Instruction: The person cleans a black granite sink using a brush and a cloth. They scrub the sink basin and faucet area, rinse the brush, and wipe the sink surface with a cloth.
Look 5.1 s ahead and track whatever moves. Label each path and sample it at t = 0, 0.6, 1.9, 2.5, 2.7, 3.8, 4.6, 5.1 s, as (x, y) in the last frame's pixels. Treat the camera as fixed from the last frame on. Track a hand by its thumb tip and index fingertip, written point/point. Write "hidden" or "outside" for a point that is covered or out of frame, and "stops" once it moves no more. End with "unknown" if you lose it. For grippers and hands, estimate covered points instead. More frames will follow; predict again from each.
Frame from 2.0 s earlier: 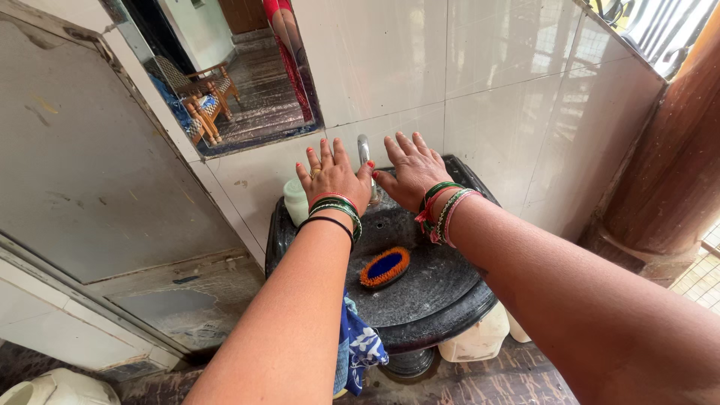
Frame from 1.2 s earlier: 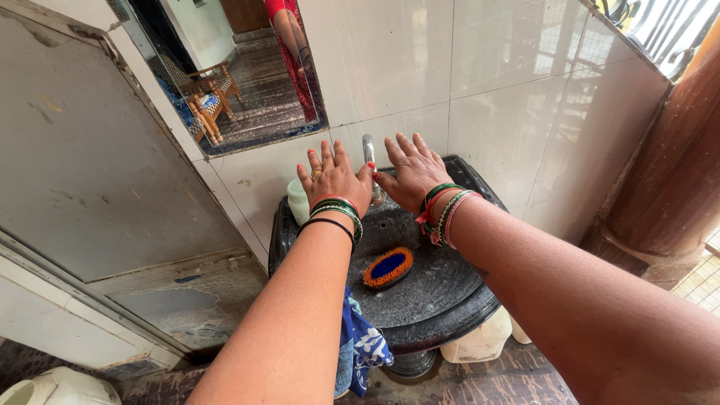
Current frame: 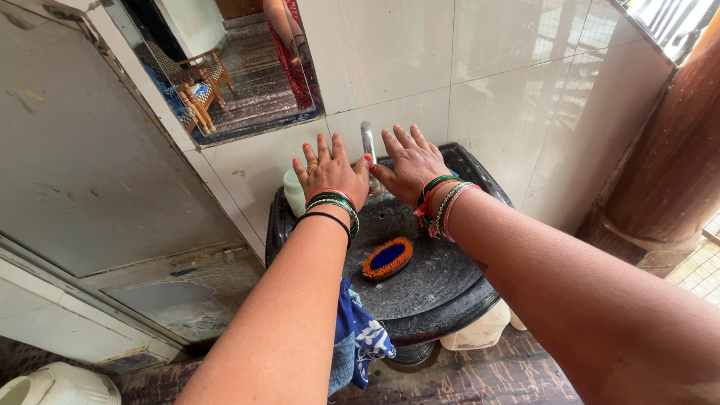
left hand: (364, 158)/(332, 135) (362, 159)/(331, 136) (372, 151)/(348, 134) (371, 141)/(343, 128) (359, 138)/(333, 134) (357, 174)/(326, 167) (329, 193)/(291, 168) (322, 198)/(285, 182)
right hand: (372, 167)/(387, 131) (371, 170)/(385, 131) (384, 160)/(394, 126) (387, 150)/(396, 119) (388, 140)/(401, 115) (379, 165)/(383, 156) (378, 161)/(380, 163) (371, 165)/(373, 166)

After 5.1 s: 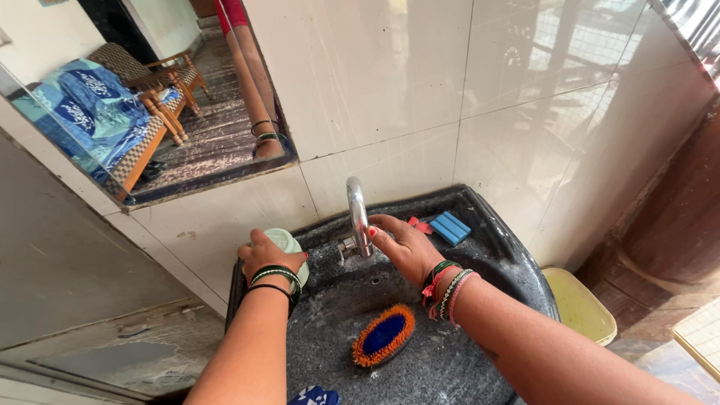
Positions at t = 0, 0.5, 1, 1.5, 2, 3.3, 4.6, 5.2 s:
pale green plastic jar: (286, 256) (286, 261) (317, 265) (336, 278) (376, 297) (409, 227) stops
left hand: (305, 256)/(256, 235) (306, 260)/(260, 235) (335, 268)/(291, 235) (353, 281)/(312, 240) (392, 306)/(364, 257) (378, 268)/(359, 246) (339, 237)/(320, 222) (345, 225)/(328, 216)
right hand: (369, 230)/(369, 220) (364, 245)/(367, 226) (377, 244)/(372, 230) (363, 258)/(367, 236) (377, 292)/(370, 246) (397, 247)/(417, 202) (398, 284)/(395, 275) (390, 275)/(390, 261)

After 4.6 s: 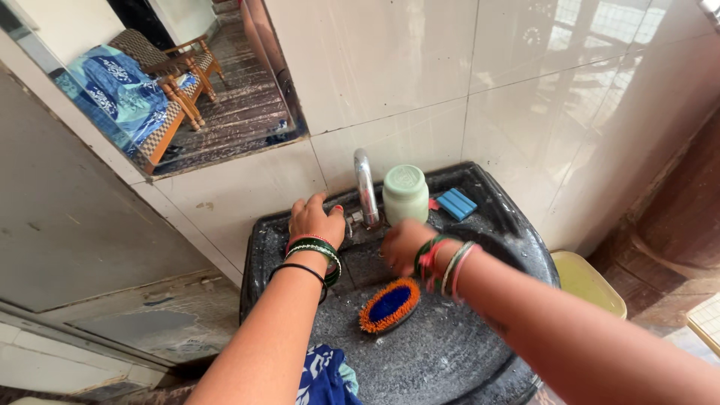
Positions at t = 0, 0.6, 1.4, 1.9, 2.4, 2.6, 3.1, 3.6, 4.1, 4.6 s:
orange and blue scrub brush: (389, 306) (389, 306) (376, 309) hidden hidden hidden (391, 306) (386, 263) (372, 259) (359, 242)
chrome tap handle: (352, 222) (352, 222) (351, 226) (348, 225) (348, 225) (348, 226) (351, 228) (355, 225) (349, 222) (336, 221)
left hand: (338, 208)/(322, 194) (344, 196)/(330, 189) (351, 234)/(325, 234) (342, 244)/(341, 234) (337, 244)/(338, 233) (335, 237)/(339, 235) (338, 228)/(336, 217) (344, 221)/(328, 214) (338, 221)/(338, 219) (331, 220)/(332, 218)
right hand: (396, 257)/(393, 249) (388, 248)/(389, 235) (388, 321)/(371, 293) (383, 317)/(373, 314) (394, 321)/(393, 317) (396, 325)/(391, 320) (394, 317)/(392, 300) (369, 263)/(373, 255) (357, 252)/(361, 252) (363, 225)/(352, 230)

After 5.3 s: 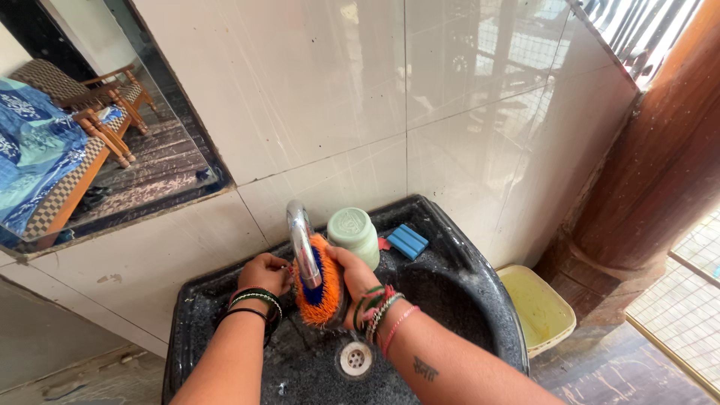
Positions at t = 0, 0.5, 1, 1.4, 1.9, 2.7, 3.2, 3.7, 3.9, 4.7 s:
orange and blue scrub brush: (318, 282) (318, 281) (320, 285) (321, 289) (326, 293) (333, 299) (288, 306) (257, 292) (241, 301) (244, 325)
chrome tap handle: (289, 269) (290, 270) (292, 268) (292, 264) (296, 264) (307, 263) (314, 262) stops
left hand: (287, 268)/(288, 268) (296, 276)/(291, 271) (292, 270)/(289, 270) (288, 262)/(290, 266) (289, 261)/(293, 265) (302, 284)/(301, 272) (222, 298)/(199, 280) (224, 305)/(186, 296) (231, 307)/(186, 294) (218, 303)/(187, 292)
right hand: (328, 245)/(307, 260) (325, 244)/(308, 255) (323, 247)/(307, 259) (323, 247)/(306, 260) (326, 250)/(310, 264) (336, 258)/(318, 271) (273, 316)/(293, 282) (235, 315)/(249, 274) (230, 318)/(228, 286) (229, 332)/(228, 298)

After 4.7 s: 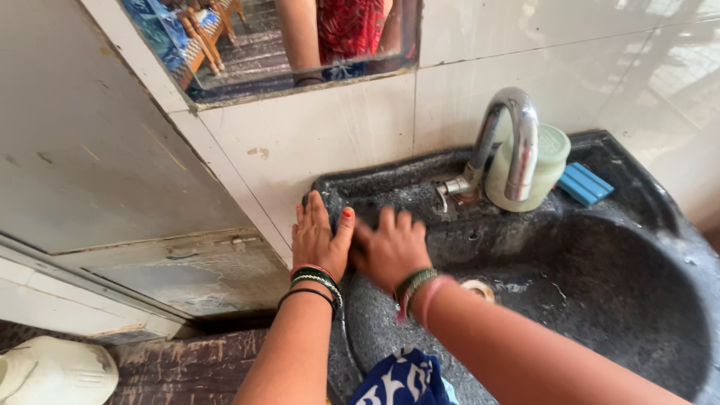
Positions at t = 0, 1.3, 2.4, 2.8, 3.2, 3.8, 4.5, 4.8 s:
orange and blue scrub brush: (369, 239) (390, 206) (370, 240) (375, 226) (374, 213) (396, 206) (377, 204) (355, 236)
left hand: (350, 209)/(309, 192) (348, 211)/(312, 191) (350, 212)/(313, 191) (350, 214)/(315, 193) (349, 213)/(314, 193) (345, 213)/(314, 195) (343, 211)/(312, 194) (305, 204)/(314, 196)
right hand: (355, 242)/(355, 207) (363, 232)/(374, 197) (357, 248)/(360, 207) (358, 239)/(365, 199) (359, 236)/(364, 195) (367, 228)/(381, 194) (349, 226)/(365, 189) (327, 250)/(349, 218)

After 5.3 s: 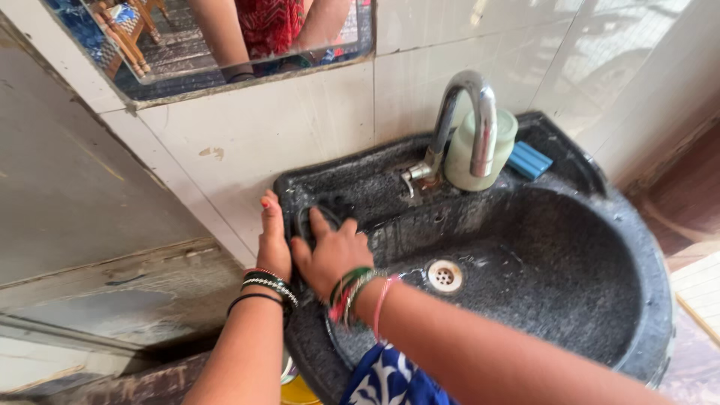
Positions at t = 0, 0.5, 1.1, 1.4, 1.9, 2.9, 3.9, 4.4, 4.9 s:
orange and blue scrub brush: (324, 234) (324, 239) (314, 208) (323, 254) (321, 235) (320, 206) (321, 221) (324, 231) (330, 259)
right hand: (294, 233)/(318, 204) (293, 244)/(317, 211) (290, 214)/(317, 194) (293, 262)/(318, 223) (289, 239)/(318, 210) (291, 215)/(315, 182) (298, 234)/(324, 196) (306, 246)/(327, 202) (303, 277)/(336, 232)

